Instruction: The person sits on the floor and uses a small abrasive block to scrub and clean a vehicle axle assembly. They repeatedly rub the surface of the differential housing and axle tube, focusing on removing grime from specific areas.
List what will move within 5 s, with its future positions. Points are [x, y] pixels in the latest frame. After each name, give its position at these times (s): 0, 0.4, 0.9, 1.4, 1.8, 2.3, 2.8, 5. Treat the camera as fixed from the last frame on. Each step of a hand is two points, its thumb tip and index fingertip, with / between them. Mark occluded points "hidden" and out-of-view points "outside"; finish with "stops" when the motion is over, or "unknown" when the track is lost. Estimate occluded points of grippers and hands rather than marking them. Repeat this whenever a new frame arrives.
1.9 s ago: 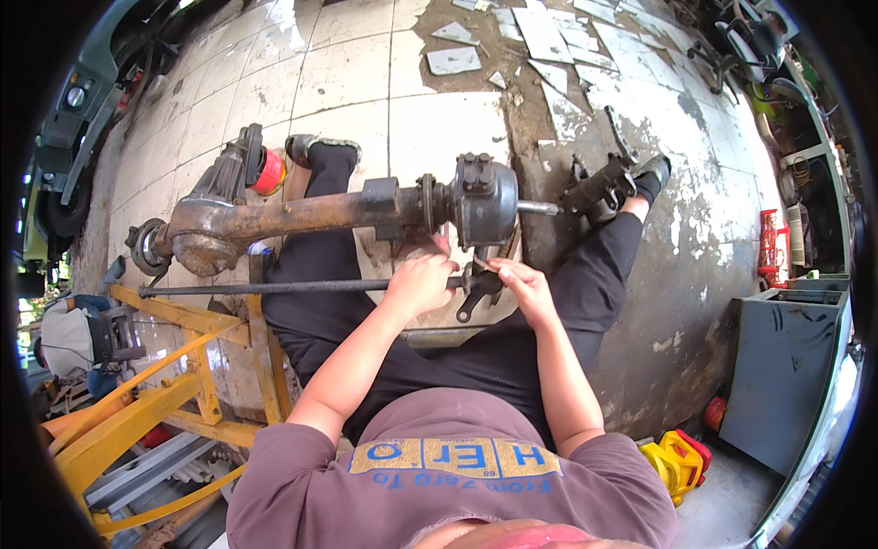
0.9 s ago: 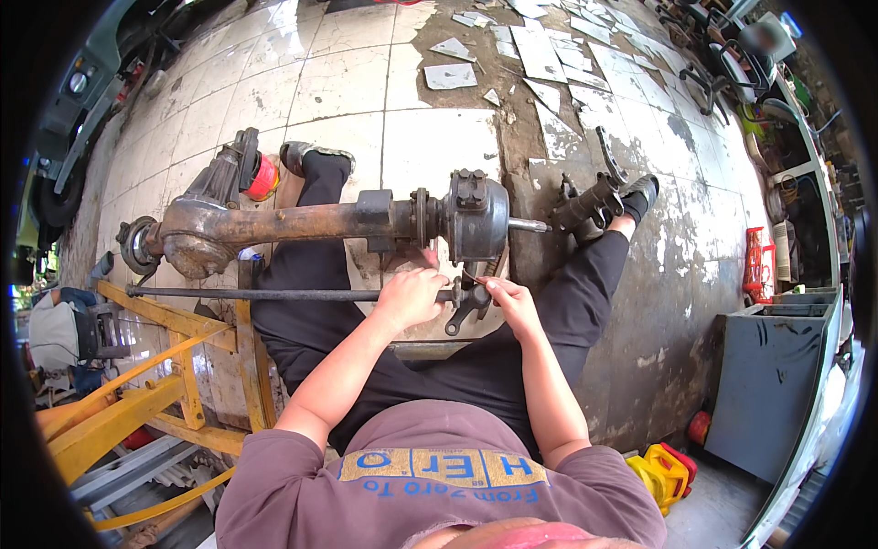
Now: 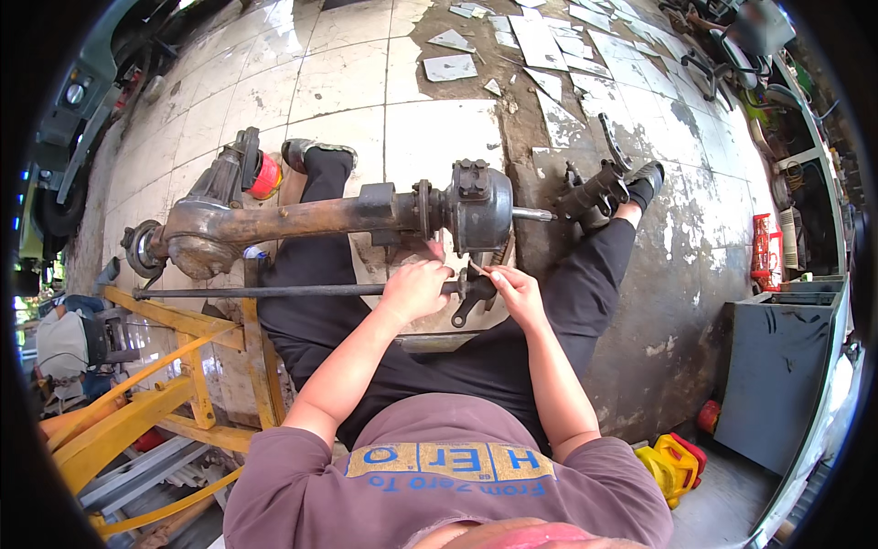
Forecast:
brown abrasive sandpaper piece: [480, 269] [478, 267] [480, 265] [480, 269] [481, 267] [487, 274] [486, 269] [438, 275]
left hand: [442, 294]/[447, 276] [442, 294]/[447, 276] [442, 293]/[446, 276] [441, 293]/[447, 276] [441, 293]/[446, 275] [441, 294]/[448, 275] [442, 295]/[446, 275] [433, 268]/[439, 249]
right hand: [494, 273]/[486, 270] [490, 271]/[483, 264] [492, 271]/[485, 268] [494, 273]/[486, 273] [495, 271]/[488, 269] [495, 275]/[490, 275] [497, 270]/[490, 267] [465, 303]/[463, 289]

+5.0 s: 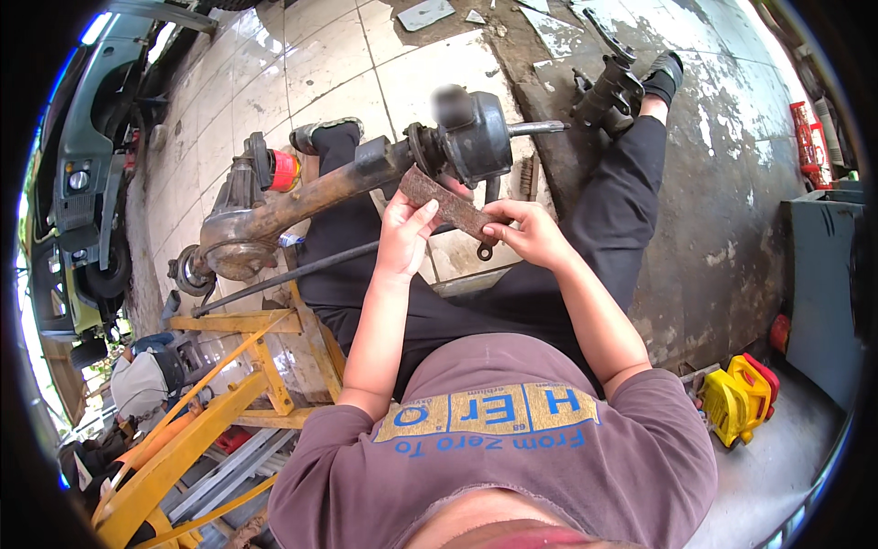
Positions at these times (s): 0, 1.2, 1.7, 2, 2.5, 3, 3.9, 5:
brown abrasive sandpaper piece: [447, 206] [487, 218] [517, 238] [574, 163] [508, 169] [501, 191] [509, 191] [513, 192]
left hand: [435, 200]/[439, 180] [492, 223]/[489, 215] [500, 228]/[502, 222] [461, 208]/[458, 189] [466, 205]/[463, 199] [464, 204]/[460, 197] [471, 207]/[467, 199] [473, 205]/[465, 197]
right hand: [485, 228]/[481, 215] [512, 232]/[487, 213] [525, 212]/[509, 205] [555, 179]/[552, 169] [515, 201]/[513, 192] stops

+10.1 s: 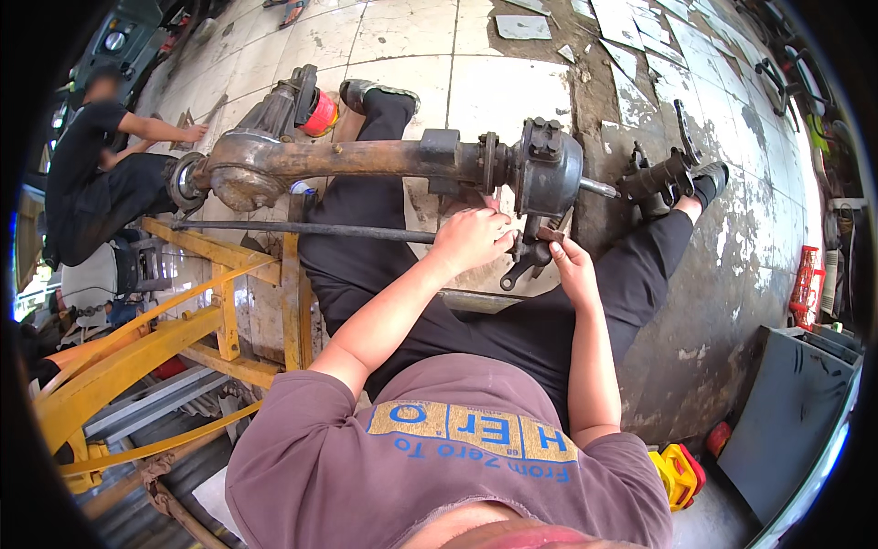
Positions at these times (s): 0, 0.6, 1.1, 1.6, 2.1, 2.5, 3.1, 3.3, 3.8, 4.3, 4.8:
right hand: [552, 245]/[541, 234] [555, 244]/[544, 231] [551, 243]/[542, 231] [552, 244]/[542, 233] [549, 242]/[541, 233] [549, 242]/[541, 232] [548, 243]/[540, 232] [548, 242]/[541, 231] [548, 241]/[541, 232] [563, 235]/[556, 222] [550, 245]/[548, 231]

